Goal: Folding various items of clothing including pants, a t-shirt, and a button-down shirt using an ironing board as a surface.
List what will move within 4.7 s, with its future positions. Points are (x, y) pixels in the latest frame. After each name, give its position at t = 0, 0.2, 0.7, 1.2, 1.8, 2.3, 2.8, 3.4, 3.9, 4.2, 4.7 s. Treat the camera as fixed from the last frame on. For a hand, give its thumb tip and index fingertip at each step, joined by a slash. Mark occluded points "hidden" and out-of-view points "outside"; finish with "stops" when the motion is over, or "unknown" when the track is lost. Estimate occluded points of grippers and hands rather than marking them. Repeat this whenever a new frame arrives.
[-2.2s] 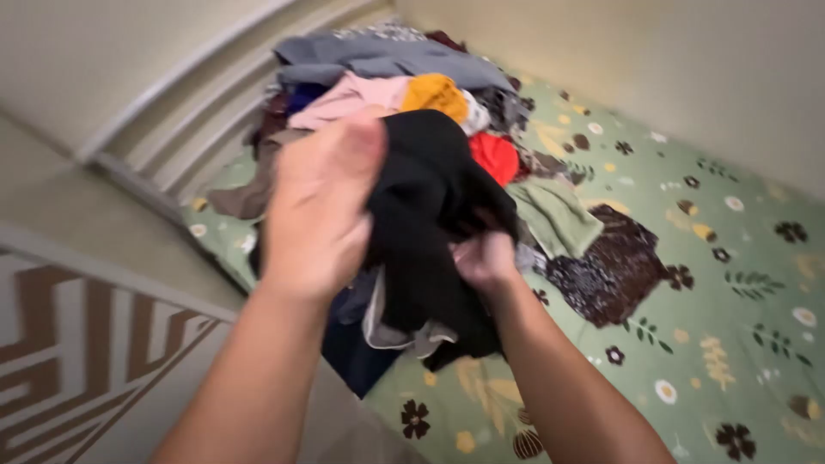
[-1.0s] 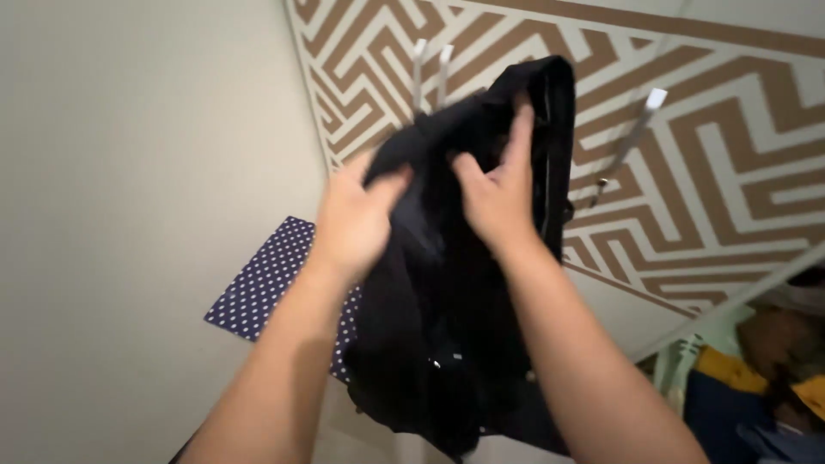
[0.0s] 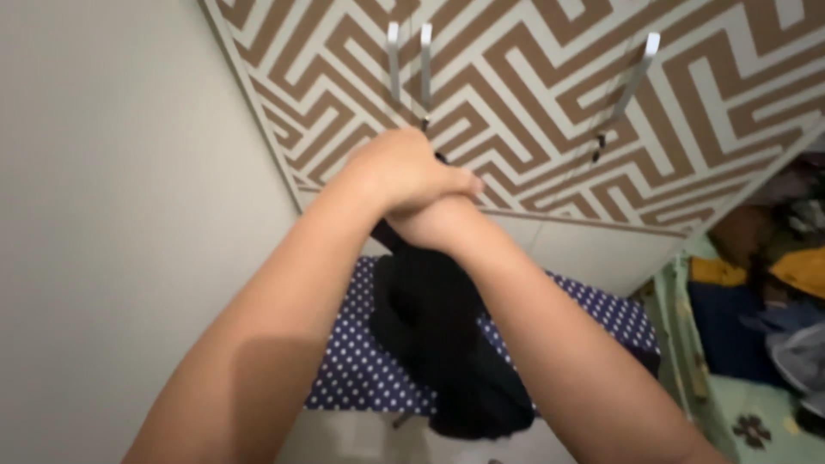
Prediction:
black pants: (438, 329) (447, 352) (437, 290) (425, 290) (496, 305) (456, 295) (399, 222) (408, 261) (405, 264) (398, 239) (391, 198)
left hand: (466, 186)/(429, 163) (418, 207)/(419, 206) (439, 108)/(427, 113) (239, 194)/(241, 174) (400, 314)/(382, 291) (371, 198)/(363, 188) (304, 49)/(305, 30) (388, 54)/(408, 51) (428, 93)/(421, 84) (363, 7)/outside outside
right hand: (380, 207)/(376, 190) (377, 250)/(381, 245) (440, 362)/(477, 333) (560, 185)/(560, 172) (556, 118)/(545, 105) (555, 128)/(552, 115) (548, 10)/(544, 6) (454, 50)/(441, 39) (445, 95)/(463, 70) (442, 233)/(434, 203) (595, 88)/(578, 91)

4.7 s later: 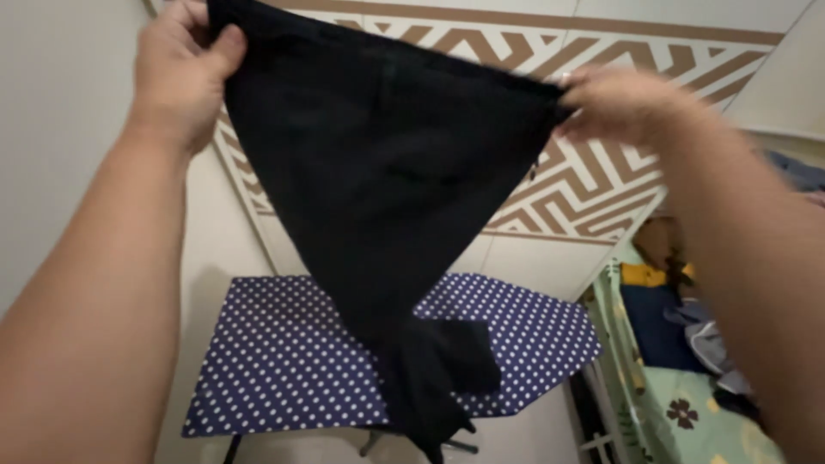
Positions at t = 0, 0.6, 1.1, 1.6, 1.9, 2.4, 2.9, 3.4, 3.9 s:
black pants: (380, 206) (400, 285) (406, 321) (480, 275) (507, 287) (585, 292) (466, 295) (468, 348) (479, 380)
left hand: (243, 25)/(239, 18) (316, 197)/(316, 190) (409, 212)/(398, 194) (427, 280)/(422, 259) (453, 342)/(444, 307) (469, 390)/(462, 366) (270, 371)/(259, 349) (390, 375)/(384, 338) (512, 306)/(493, 273)
right hand: (553, 100)/(539, 103) (529, 220)/(524, 217) (394, 236)/(383, 190) (485, 160)/(472, 135) (543, 171)/(521, 164) (703, 94)/(694, 97) (661, 173)/(665, 162) (589, 241)/(572, 231) (513, 269)/(498, 258)

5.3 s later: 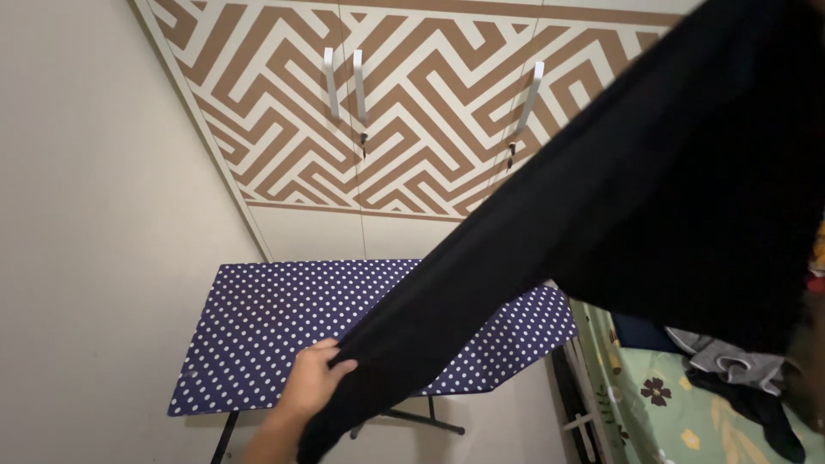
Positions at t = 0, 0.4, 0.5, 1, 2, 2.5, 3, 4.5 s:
black pants: (541, 238) (482, 293) (406, 305) (390, 319) hidden hidden (382, 340) (333, 328)
left hand: (354, 362)/(341, 360) (193, 323)/(190, 328) (174, 300)/(164, 312) (200, 335)/(171, 320) unknown

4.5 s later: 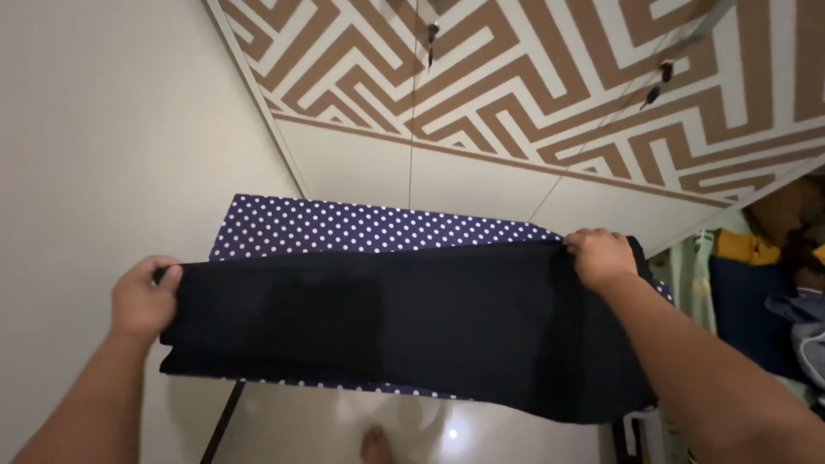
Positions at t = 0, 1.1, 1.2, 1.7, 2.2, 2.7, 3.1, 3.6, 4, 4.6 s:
black pants: (412, 322) (429, 337) (429, 336) (431, 346) (435, 356) (411, 338) (478, 355) (474, 347) (489, 334) (498, 336)
left hand: (177, 270)/(173, 266) (192, 376)/(181, 394) (187, 378)/(179, 395) (200, 374)/(184, 386) (219, 360)/(203, 373) (185, 264)/(192, 268) (495, 297)/(473, 269) (368, 339)/(337, 322) (420, 304)/(424, 271) (473, 347)/(436, 304)
right hand: (577, 251)/(570, 248) (505, 429)/(486, 368) (509, 422)/(495, 391) (495, 401)/(492, 350) (522, 368)/(531, 317) (423, 330)/(432, 281) (552, 293)/(539, 274) (569, 322)/(593, 283) (445, 321)/(442, 286) (524, 332)/(561, 316)

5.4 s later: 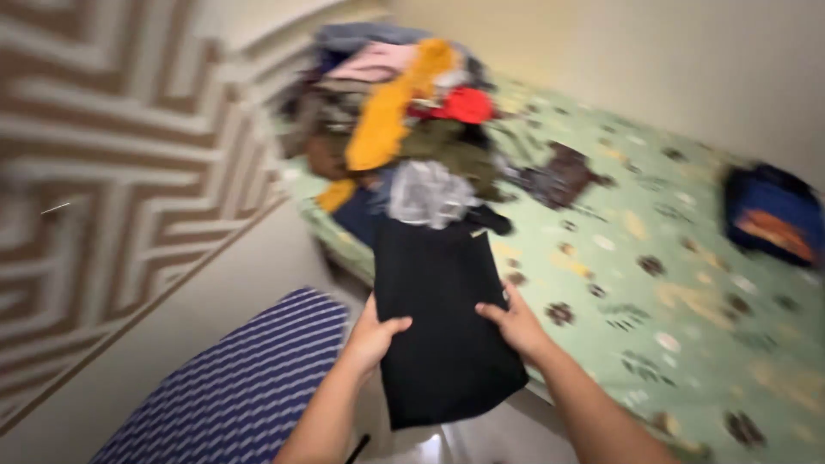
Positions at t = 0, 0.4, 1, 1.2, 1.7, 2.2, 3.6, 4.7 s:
black pants: (441, 320) (671, 324) (728, 364) (713, 320) (713, 320) hidden hidden hidden
yellow printed t-shirt: (391, 110) (391, 110) (391, 110) (391, 110) (391, 110) (391, 110) (398, 108) outside
left hand: (409, 325)/(399, 290) (626, 308)/(621, 265) (624, 325)/(606, 290) (580, 268)/(571, 245) (430, 190)/(428, 177) (382, 121)/(381, 120) (267, 171)/(264, 174) outside
right hand: (479, 309)/(485, 286) (710, 338)/(730, 325) (727, 358)/(780, 333) (653, 295)/(683, 263) (487, 211)/(499, 184) (427, 143)/(428, 136) (496, 17)/outside (245, 294)/(232, 291)

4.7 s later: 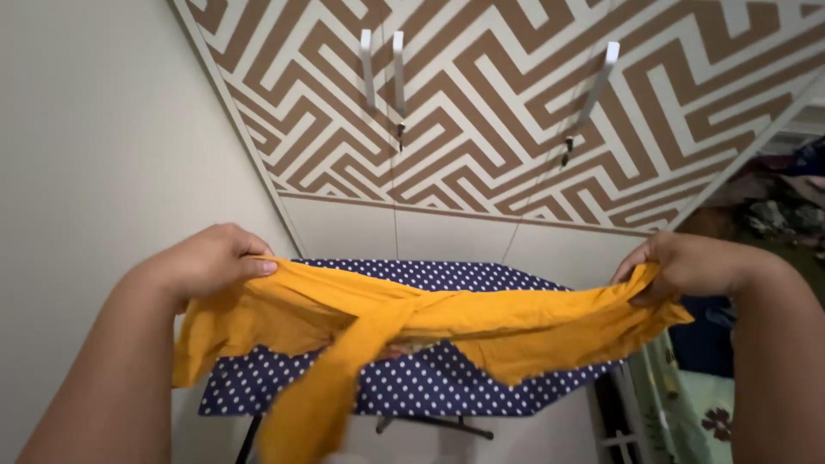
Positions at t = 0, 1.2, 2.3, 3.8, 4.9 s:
yellow printed t-shirt: (412, 322) (401, 242) (401, 296) (394, 268) (390, 169)
left hand: (279, 263)/(270, 272) (296, 91)/(301, 74) (296, 357)/(297, 350) (305, 198)/(317, 191) (190, 145)/(177, 137)
right hand: (632, 303)/(620, 294) (513, 265)/(510, 241) (578, 333)/(569, 314) (511, 238)/(505, 224) (596, 140)/(607, 124)

